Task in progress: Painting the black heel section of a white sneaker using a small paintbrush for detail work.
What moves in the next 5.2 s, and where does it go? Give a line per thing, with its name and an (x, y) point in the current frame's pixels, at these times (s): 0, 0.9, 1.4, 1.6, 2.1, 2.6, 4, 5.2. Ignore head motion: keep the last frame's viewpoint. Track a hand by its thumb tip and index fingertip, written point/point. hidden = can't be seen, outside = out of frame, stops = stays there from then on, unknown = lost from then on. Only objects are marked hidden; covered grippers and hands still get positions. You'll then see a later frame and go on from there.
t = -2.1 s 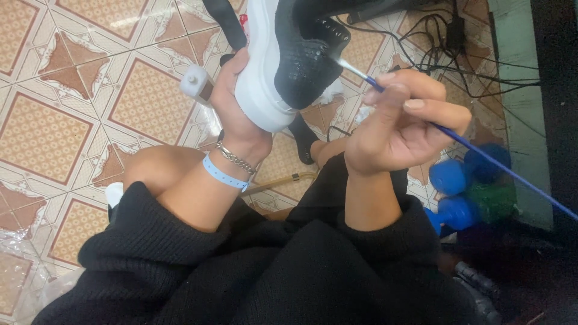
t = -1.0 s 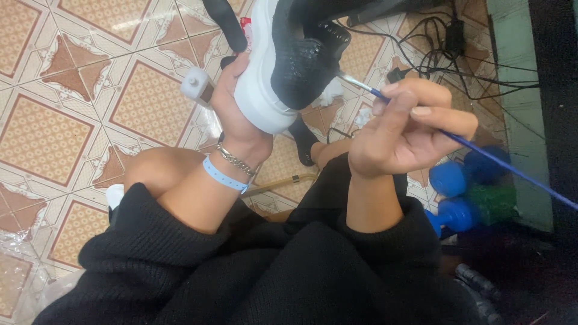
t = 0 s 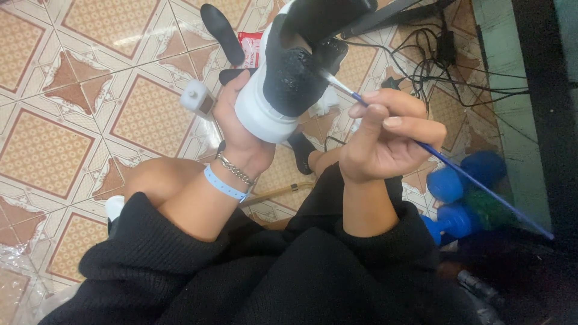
white sneaker with black heel: (289, 65) (292, 65) (293, 64) (295, 70) (304, 84) (302, 83) (302, 76) (303, 77)
blue-handled paintbrush: (435, 153) (442, 165) (452, 165) (556, 174) outside outside (444, 152) (441, 151)
left hand: (243, 76)/(261, 87) (247, 75)/(276, 83) (252, 70)/(267, 94) (249, 77)/(283, 83) (267, 83)/(291, 90) (263, 83)/(285, 87) (267, 86)/(291, 93) (266, 89)/(302, 86)
right hand: (382, 106)/(394, 124) (383, 112)/(393, 132) (404, 114)/(407, 136) (546, 128)/(548, 147) outside outside (397, 103)/(404, 125) (392, 105)/(403, 126)

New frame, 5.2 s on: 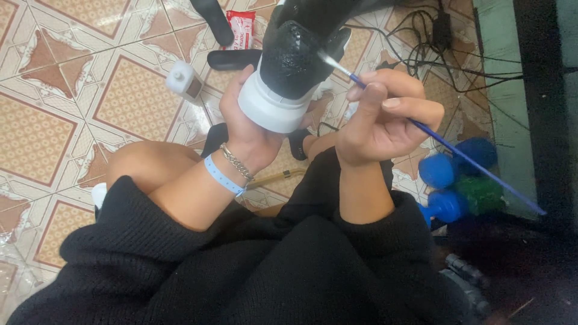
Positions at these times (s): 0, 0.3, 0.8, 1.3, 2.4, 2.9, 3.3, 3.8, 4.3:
blue-handled paintbrush: (430, 132) (426, 133) (439, 143) (429, 139) (425, 144) (433, 149) (424, 142) (429, 147) (438, 150)
left hand: (251, 68)/(289, 66) (253, 68)/(287, 71) (255, 68)/(295, 67) (253, 67)/(293, 66) (253, 67)/(293, 69) (252, 68)/(294, 71) (255, 71)/(291, 76) (253, 69)/(288, 73) (254, 69)/(281, 76)
right hand: (381, 83)/(392, 105) (379, 87)/(390, 107) (383, 90)/(393, 113) (380, 93)/(392, 114) stops

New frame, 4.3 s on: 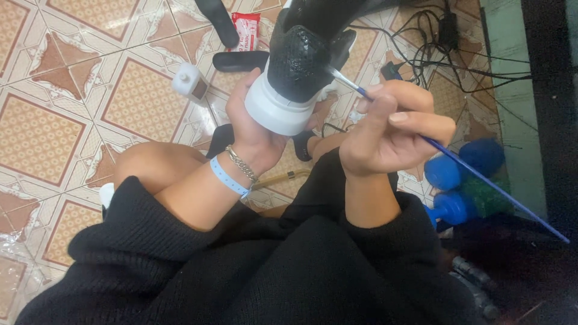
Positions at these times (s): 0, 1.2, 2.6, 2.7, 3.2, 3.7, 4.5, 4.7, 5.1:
white sneaker with black heel: (296, 59) (296, 60) (285, 35) (299, 43) (318, 47) (326, 51) (308, 37) (289, 42) (294, 46)
blue-handled paintbrush: (444, 151) (438, 146) outside outside outside outside (498, 186) (418, 168) (414, 167)
left hand: (259, 71)/(286, 77) (258, 70)/(284, 78) (255, 70)/(251, 44) (266, 72)/(273, 46) (288, 93)/(288, 41) (296, 99)/(292, 43) (288, 94)/(244, 14) (282, 93)/(225, 10) (282, 94)/(224, 9)
right hand: (385, 96)/(397, 118) (375, 92)/(387, 114) outside outside outside outside (493, 139)/(490, 148) (399, 120)/(404, 137) (392, 112)/(398, 133)

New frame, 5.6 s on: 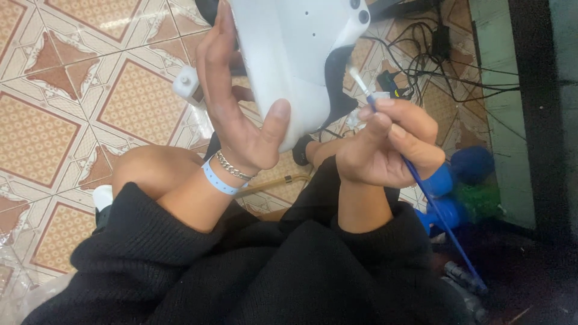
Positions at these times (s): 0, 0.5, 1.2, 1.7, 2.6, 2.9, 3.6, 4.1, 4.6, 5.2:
blue-handled paintbrush: (415, 175) (419, 162) (418, 169) (432, 159) (448, 168) (446, 171) (424, 173) (429, 179) (432, 184) (420, 185)
left hand: (283, 102)/(228, 19) (282, 107)/(227, 19) (282, 107)/(225, 18) (274, 104)/(226, 24) (272, 100)/(226, 19) (276, 101)/(229, 19) (282, 101)/(227, 16) (285, 103)/(233, 24) (288, 106)/(235, 25) (290, 107)/(231, 24)
right hand: (385, 116)/(395, 135) (396, 117)/(402, 133) (388, 118)/(397, 134) (404, 118)/(411, 128) (394, 116)/(411, 132) (396, 118)/(407, 134) (391, 118)/(402, 140) (387, 119)/(401, 142) (387, 121)/(400, 143) (383, 124)/(396, 144)

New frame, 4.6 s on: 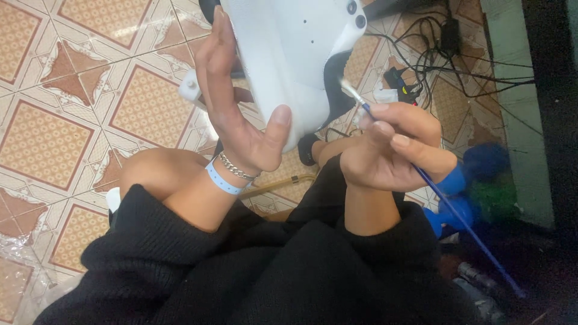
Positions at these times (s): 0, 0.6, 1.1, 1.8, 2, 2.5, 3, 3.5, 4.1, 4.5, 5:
blue-handled paintbrush: (430, 183) (418, 185) (414, 182) (417, 185) (421, 192) (425, 192) (422, 178) (431, 179) (426, 187) (406, 190) (405, 192)
right hand: (382, 120)/(397, 142) (379, 123)/(392, 143) (374, 122)/(390, 143) (380, 124)/(392, 145) (374, 124)/(390, 146) (375, 123)/(393, 145) (385, 116)/(397, 139) (381, 111)/(394, 134) (373, 122)/(391, 142) (360, 123)/(377, 144) (355, 129)/(372, 146)

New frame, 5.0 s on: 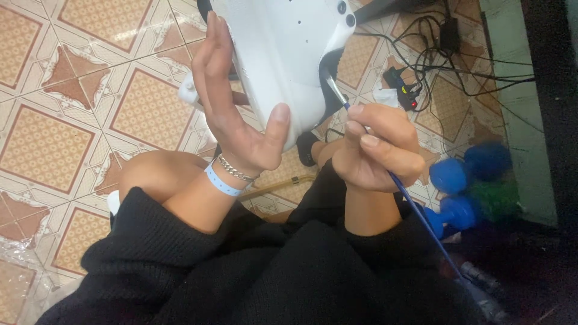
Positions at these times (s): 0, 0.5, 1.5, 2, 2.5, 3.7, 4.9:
white sneaker with black heel: (282, 58) (271, 35) (306, 74) (312, 80) (329, 72) (270, 83) (269, 90)
blue-handled paintbrush: (403, 191) (507, 175) outside outside hidden (401, 133) (399, 167)
left hand: (282, 105)/(225, 34) (271, 97)/(224, 39) (278, 85)/(282, 55) (284, 88)/(290, 61) (305, 85)/(292, 43) (246, 65)/(205, 71) (244, 68)/(202, 73)
right hand: (353, 129)/(370, 146) (490, 133)/(498, 153) outside outside outside (348, 106)/(362, 121) (329, 137)/(349, 148)

